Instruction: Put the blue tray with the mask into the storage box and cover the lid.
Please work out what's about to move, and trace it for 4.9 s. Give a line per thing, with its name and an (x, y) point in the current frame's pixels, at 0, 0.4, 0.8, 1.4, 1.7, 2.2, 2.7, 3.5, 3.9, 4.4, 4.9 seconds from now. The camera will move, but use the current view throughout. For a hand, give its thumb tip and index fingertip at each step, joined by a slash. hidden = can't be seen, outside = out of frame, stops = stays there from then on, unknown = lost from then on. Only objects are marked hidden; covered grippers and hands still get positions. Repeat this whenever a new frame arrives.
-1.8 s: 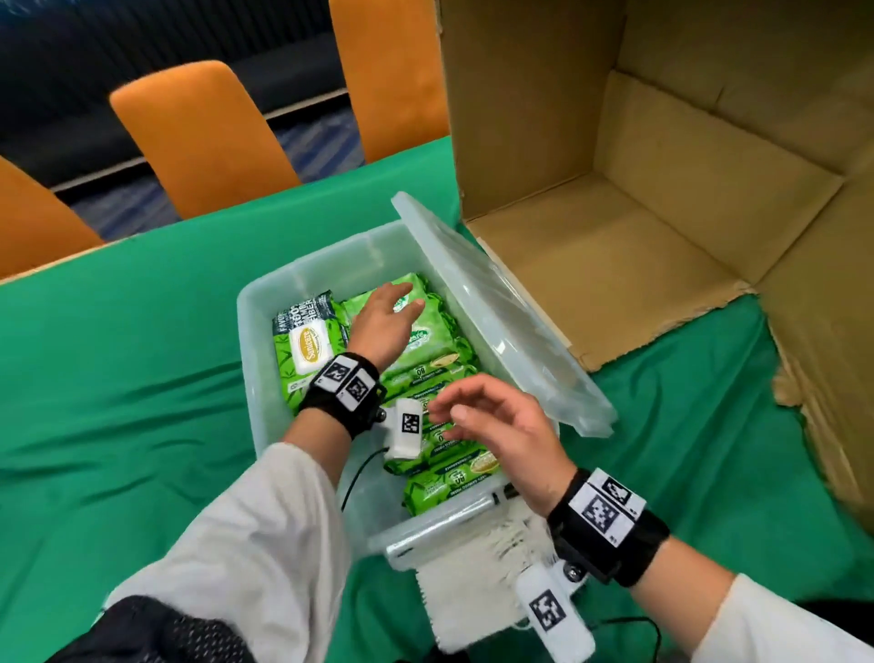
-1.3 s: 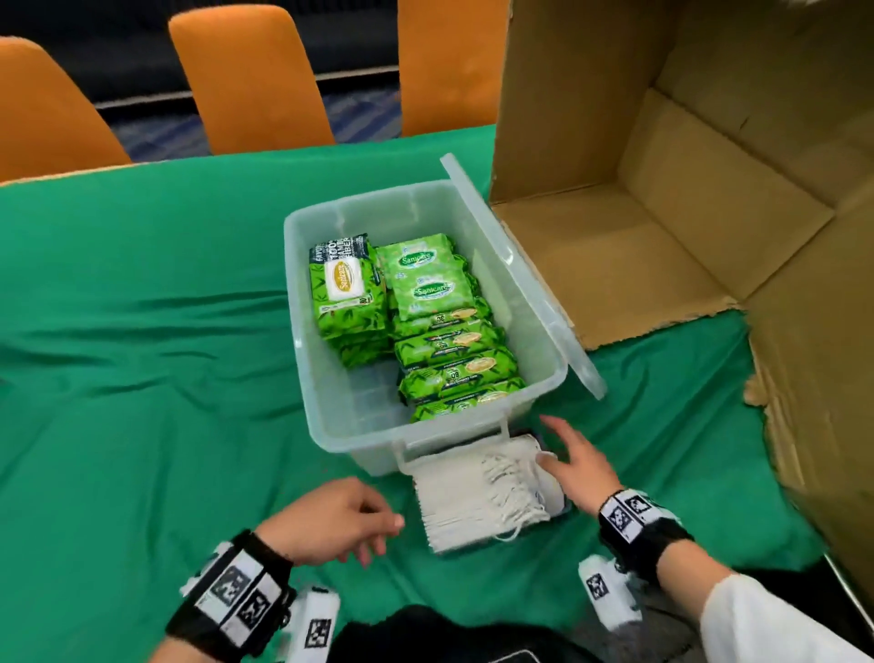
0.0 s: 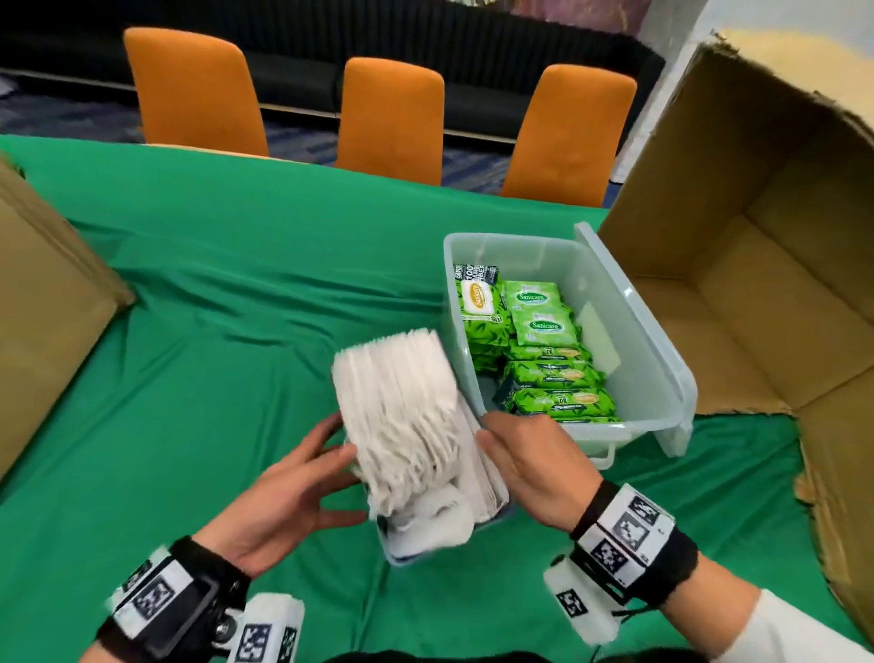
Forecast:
blue tray of white masks: (417, 444) (537, 331) (531, 345) (507, 375) (500, 379) (504, 377) (497, 383) (493, 392) stops
left hand: (367, 454)/(365, 408) (553, 355)/(487, 288) (523, 345)/(482, 305) (500, 400)/(460, 329) (500, 406)/(463, 330) stops
right hand: (478, 428)/(500, 450) (567, 292)/(551, 301) (529, 321)/(521, 329) (485, 360)/(523, 335) (466, 372)/(505, 329) (539, 410)/(472, 335) (530, 429)/(468, 348) (505, 426)/(462, 352) (495, 430)/(460, 348) (521, 437)/(462, 357) (527, 442)/(465, 356)

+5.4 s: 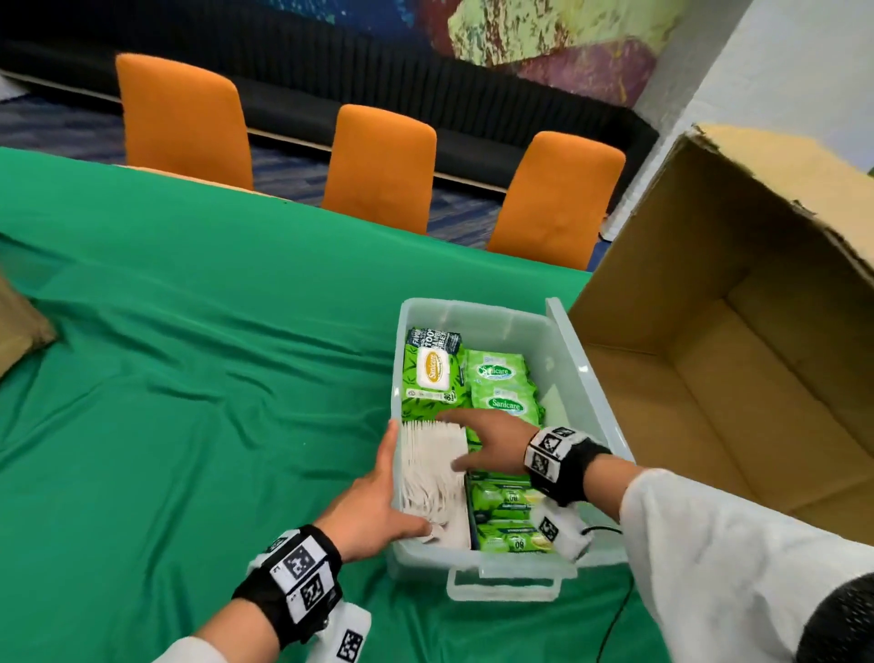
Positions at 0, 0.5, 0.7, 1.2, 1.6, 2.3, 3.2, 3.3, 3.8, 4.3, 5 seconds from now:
translucent plastic lid: (594, 399) (594, 399) (594, 399) (660, 424) (658, 431) (544, 435) (542, 439) (543, 441) (538, 435) (530, 437) (504, 414)
left hand: (428, 527)/(392, 415) (435, 506)/(407, 422) (425, 496)/(401, 453) (436, 484)/(430, 459) (539, 405)/(503, 390) (444, 438)/(414, 406) (523, 631)/(518, 528) (525, 617)/(520, 531) (526, 573)/(519, 538) (458, 322)/(456, 325) (471, 289)/(463, 321)
right hand: (457, 463)/(444, 409) (676, 484)/(673, 494) (657, 536)/(662, 552) (682, 509)/(674, 512) (664, 531)/(733, 510) (623, 554)/(626, 563) (559, 628)/(548, 532) (571, 600)/(562, 531) (579, 573)/(571, 538) (563, 364)/(555, 361) (509, 411)/(505, 358)

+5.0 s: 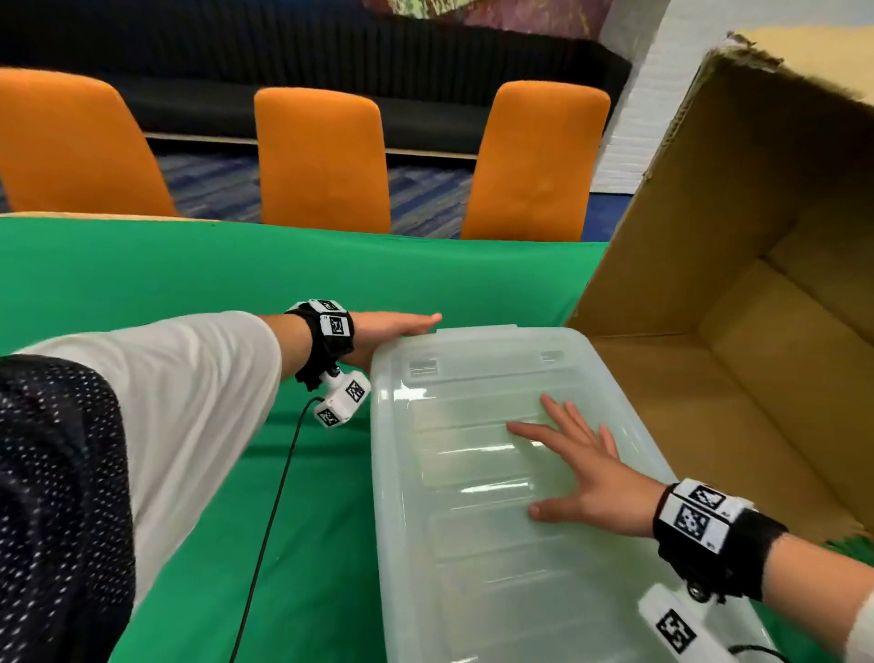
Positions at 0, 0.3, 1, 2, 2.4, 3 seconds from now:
translucent plastic lid: (519, 499) (512, 482) (529, 507) (542, 529) (577, 518) (578, 548)
transparent storage box: (519, 522) (519, 522) (519, 522) (514, 531) (544, 542) (544, 542)
left hand: (445, 326)/(443, 366) (443, 345)/(443, 356) (464, 342)/(463, 318) (428, 553)/(417, 541) (450, 535)/(450, 534) (440, 653)/(420, 614)
right hand: (527, 511)/(508, 426) (524, 509)/(505, 431) (522, 505)/(503, 431) (669, 552)/(675, 550) (709, 528)/(711, 537) (710, 591)/(715, 554)

